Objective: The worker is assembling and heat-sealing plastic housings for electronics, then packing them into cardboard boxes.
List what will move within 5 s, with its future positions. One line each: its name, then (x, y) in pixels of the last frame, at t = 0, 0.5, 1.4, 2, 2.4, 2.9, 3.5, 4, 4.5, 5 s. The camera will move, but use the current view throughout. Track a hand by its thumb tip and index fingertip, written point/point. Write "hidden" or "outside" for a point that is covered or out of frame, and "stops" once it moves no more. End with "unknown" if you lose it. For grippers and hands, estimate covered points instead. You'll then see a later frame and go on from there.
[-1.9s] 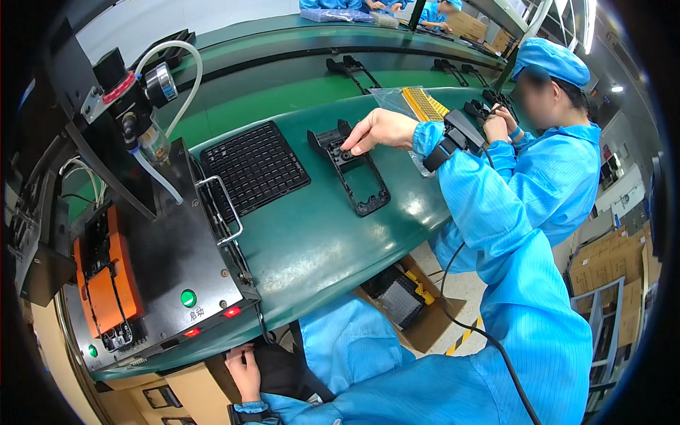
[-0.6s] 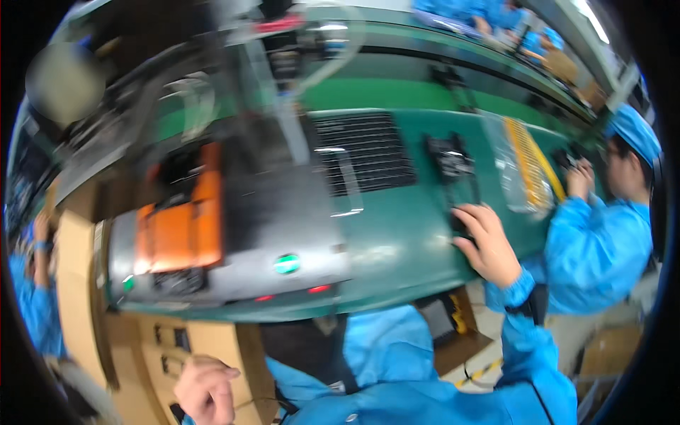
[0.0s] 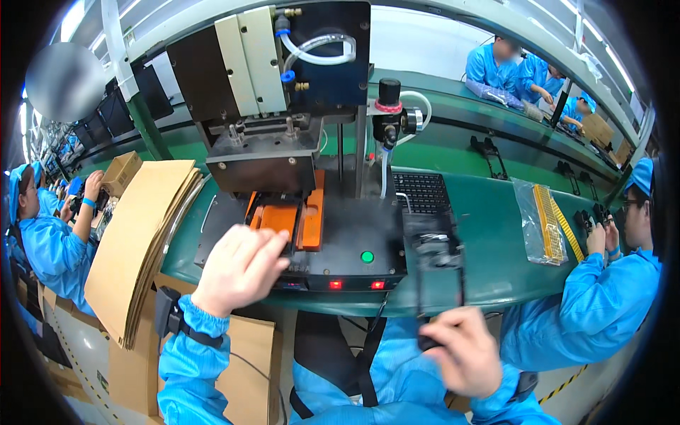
black plastic housing: (272, 218) (180, 351) (210, 385) hidden hidden hidden hidden hidden hidden hidden
black plastic housing: (439, 271) (321, 249) (279, 216) (285, 218) stops
black plastic housing: (489, 156) (489, 156) (489, 156) (489, 156) (489, 156) (489, 156) (489, 156) (462, 143) (485, 215) (482, 229)
left hand: (283, 261)/(286, 234) (140, 351)/(152, 356) (177, 366)/(173, 364) (270, 237)/(268, 209) (252, 252)/(236, 218) (245, 271)/(234, 237) (240, 268)/(228, 232) (234, 268)/(229, 237) (233, 278)/(221, 232) (218, 267)/(211, 236)
right hand: (424, 358)/(425, 332) (326, 336)/(314, 307) (274, 248)/(272, 232) (277, 281)/(277, 251) (309, 273)/(334, 224) (411, 185)/(409, 184) (401, 174)/(399, 175) (460, 160)/(459, 157) (474, 252)/(477, 244) (501, 227)/(498, 221)

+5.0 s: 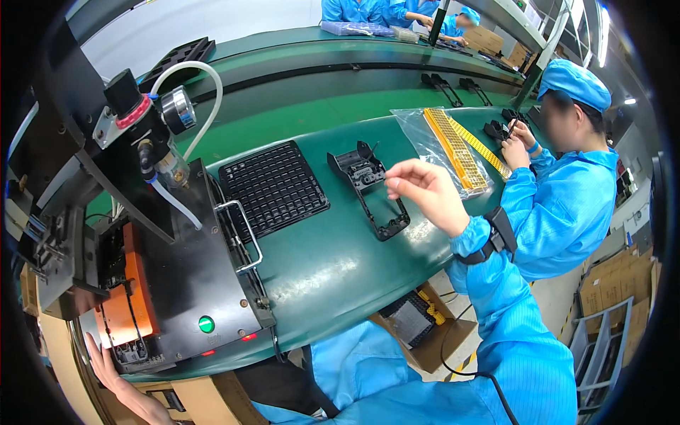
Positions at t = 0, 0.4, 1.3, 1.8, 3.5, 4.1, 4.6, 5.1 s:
black plastic housing: (120, 303) (120, 303) (120, 303) (120, 303) (281, 330) (143, 373) (116, 320) (115, 310)
black plastic housing: (371, 191) (371, 191) (371, 191) (371, 191) (313, 297) (151, 360) (115, 320) (113, 313)
right hand: (393, 184)/(387, 177) (377, 174)/(376, 173) (369, 175)/(365, 167) (371, 175)/(366, 171) (322, 405)/(327, 376) outside/(189, 407) (152, 380)/(135, 359) (138, 364)/(123, 337)

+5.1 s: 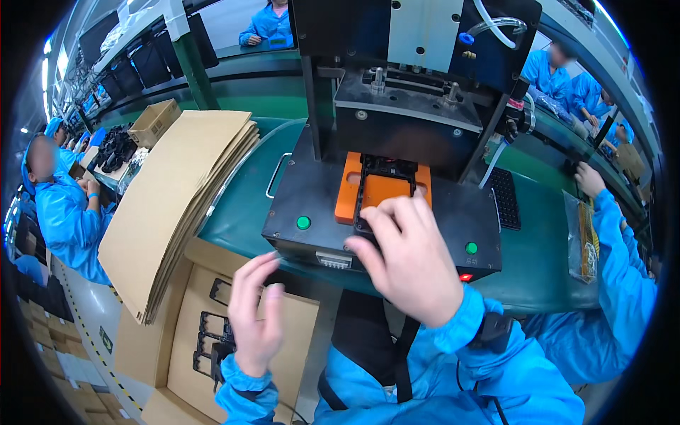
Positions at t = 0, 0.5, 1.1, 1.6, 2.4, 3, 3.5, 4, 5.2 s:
black plastic housing: (385, 193) (388, 209) (384, 195) stops
black plastic housing: (385, 193) (392, 207) (384, 195) stops
black plastic housing: (555, 171) (555, 171) (555, 171) (555, 171) (544, 168) (540, 162) (545, 229) (538, 246) (538, 246)
left hand: (274, 287)/(273, 263) (371, 218)/(369, 178) (296, 298)/(281, 270) (205, 344)/(197, 340) (221, 332)/(209, 326) (271, 321)/(261, 307) (354, 334)/(355, 324) (379, 343)/(383, 339) (376, 338)/(379, 337)
right hand: (356, 248)/(371, 218) (390, 245)/(411, 194) (505, 202)/(503, 195) (470, 168)/(468, 168) (546, 191)/(547, 190) (546, 177)/(546, 176) (538, 258)/(541, 253) (559, 250)/(558, 243) (551, 235)/(550, 232)

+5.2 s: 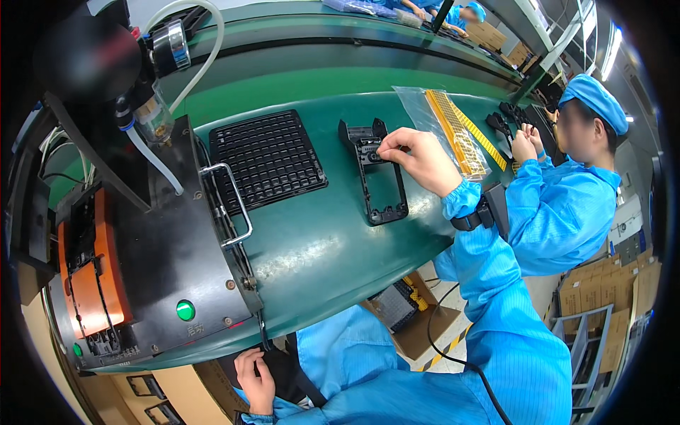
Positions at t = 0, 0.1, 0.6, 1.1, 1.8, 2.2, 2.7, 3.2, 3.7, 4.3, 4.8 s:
black plastic housing: (90, 287) (90, 287) (90, 287) (90, 287) outside outside outside outside hidden hidden hidden
black plastic housing: (90, 287) (90, 287) (90, 287) (90, 287) outside outside outside outside hidden hidden hidden
black plastic housing: (375, 172) (375, 172) (375, 172) (384, 177) (170, 324) (109, 303) (89, 289) (85, 290) (94, 292) (99, 295) (96, 303)
left hand: (259, 360)/(262, 357) (259, 360)/(261, 357) (259, 356)/(261, 351) (146, 356)/(100, 317) unknown
right hand: (386, 153)/(383, 150) (387, 151)/(385, 147) (387, 146)/(385, 141) (393, 235)/(389, 219) outside/(203, 417) (158, 365)/(144, 344) (118, 332)/(109, 309) (115, 345)/(98, 325) (118, 345)/(95, 317) (133, 350)/(113, 272) (260, 159)/(256, 156)

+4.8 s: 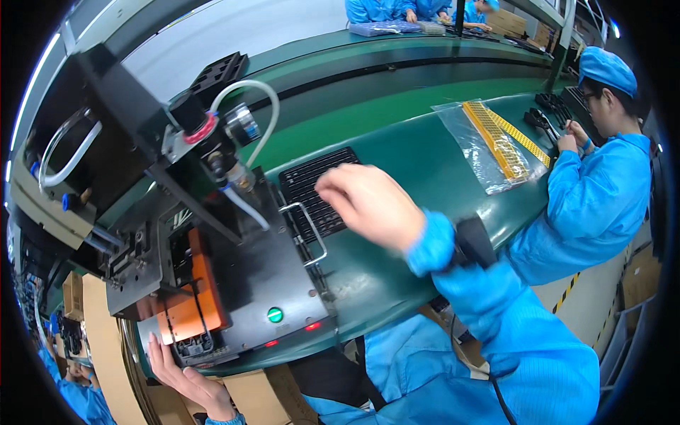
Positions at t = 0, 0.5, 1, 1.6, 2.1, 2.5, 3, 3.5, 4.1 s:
black plastic housing: (186, 306) (186, 306) (186, 306) (186, 306) (186, 306) (186, 306) (176, 310) outside outside
left hand: (185, 367)/(161, 339) (182, 368)/(161, 340) (201, 343)/(172, 323) (201, 338)/(171, 324) (208, 337)/(171, 323) (225, 352)/(183, 331) (218, 336)/(198, 321) outside outside
right hand: (331, 194)/(327, 192) (300, 179)/(298, 178) (333, 148)/(333, 149) (374, 132)/(369, 129) (371, 138)/(367, 136) (378, 144)/(376, 145) (369, 159)/(368, 158) (379, 150)/(377, 152) (386, 136)/(381, 135)

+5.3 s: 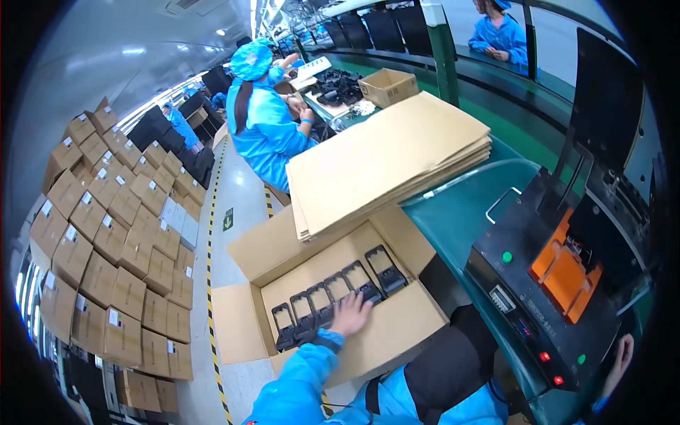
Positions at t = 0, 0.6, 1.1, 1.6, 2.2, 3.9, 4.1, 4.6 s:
left hand: (368, 304)/(359, 293) outside outside outside outside/(478, 424) outside outside/(479, 424) outside/(478, 422)

